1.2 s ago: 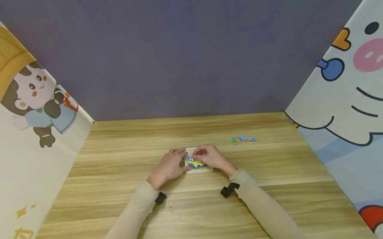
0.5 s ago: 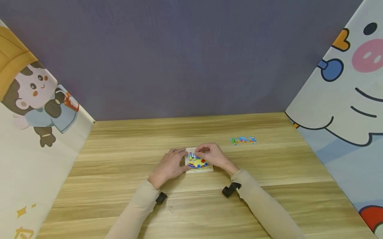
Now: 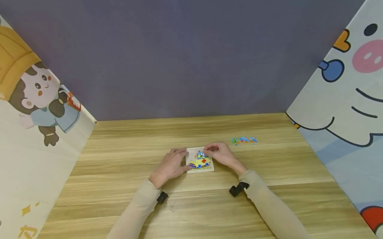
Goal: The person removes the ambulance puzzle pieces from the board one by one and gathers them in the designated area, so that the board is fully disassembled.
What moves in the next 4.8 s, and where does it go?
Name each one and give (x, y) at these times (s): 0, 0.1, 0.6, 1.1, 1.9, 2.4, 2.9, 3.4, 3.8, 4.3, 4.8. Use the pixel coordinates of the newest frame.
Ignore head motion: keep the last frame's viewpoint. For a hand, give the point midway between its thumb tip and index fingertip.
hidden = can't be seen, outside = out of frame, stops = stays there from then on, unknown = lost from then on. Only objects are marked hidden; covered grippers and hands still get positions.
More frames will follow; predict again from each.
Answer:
blue and white ambulance windshield puzzle piece: (200, 155) (203, 155) (214, 153) (232, 151) (238, 150) stops
right hand: (205, 152) (207, 152) (218, 150) (237, 149) (241, 150) (236, 149) (221, 153) (203, 157) (199, 160) (198, 158) (203, 152)

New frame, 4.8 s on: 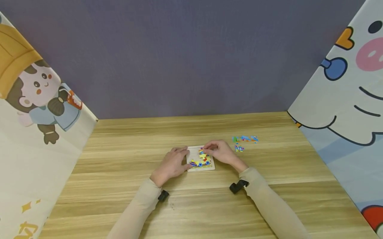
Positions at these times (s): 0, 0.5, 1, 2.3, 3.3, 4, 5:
yellow puzzle piece with red siren: (203, 155) (205, 154) (211, 153) (233, 150) (248, 148) (249, 148) hidden
right hand: (204, 151) (208, 150) (213, 149) (237, 146) (253, 144) (254, 144) (238, 147)

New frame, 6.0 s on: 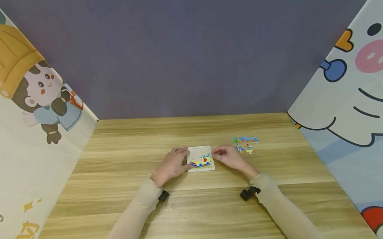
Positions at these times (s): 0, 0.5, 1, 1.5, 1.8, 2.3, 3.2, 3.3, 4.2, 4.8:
puzzle piece with red cross and blue windows: (206, 158) (206, 158) (206, 157) (206, 156) (208, 156) (212, 155) (220, 154) (221, 154) (235, 151) (244, 149)
right hand: (214, 156) (210, 159) (210, 157) (211, 154) (213, 153) (216, 153) (225, 151) (226, 151) (240, 146) (250, 145)

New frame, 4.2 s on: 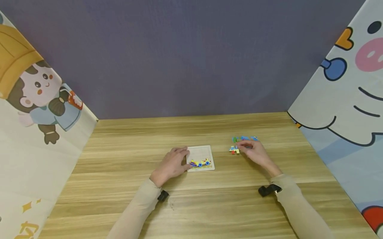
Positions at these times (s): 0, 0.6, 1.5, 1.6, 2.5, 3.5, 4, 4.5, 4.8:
puzzle piece with red cross and blue windows: (234, 151) (243, 149) (258, 147) (258, 147) hidden (257, 134) stops
right hand: (240, 146) (250, 145) (265, 142) (266, 142) (250, 133) (230, 141) (217, 144) (204, 147) (199, 149)

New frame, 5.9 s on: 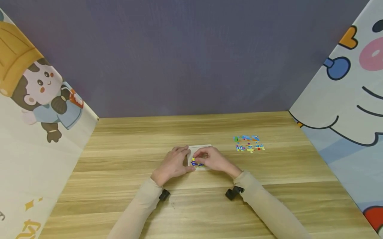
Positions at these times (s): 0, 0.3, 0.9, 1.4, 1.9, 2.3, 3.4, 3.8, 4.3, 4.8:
puzzle corner piece with purple bumper: (194, 163) (196, 161) (206, 160) (216, 158) (227, 158) (235, 157) (241, 159) (242, 158) hidden hidden
right hand: (196, 160) (197, 158) (207, 156) (219, 155) (230, 154) (238, 153) (244, 157) (243, 155) (230, 157) (219, 160)

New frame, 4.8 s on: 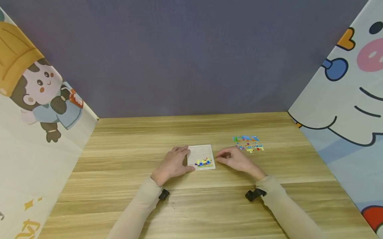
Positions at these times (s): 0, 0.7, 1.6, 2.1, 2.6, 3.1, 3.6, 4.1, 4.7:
yellow puzzle piece with blue wheel: (201, 163) (201, 163) (199, 163) (199, 163) (199, 163) (200, 163) (205, 162) (213, 160) (223, 159)
right hand: (218, 160) (202, 163) (202, 165) (202, 165) (202, 165) (203, 161) (208, 158) (217, 158) (228, 157)

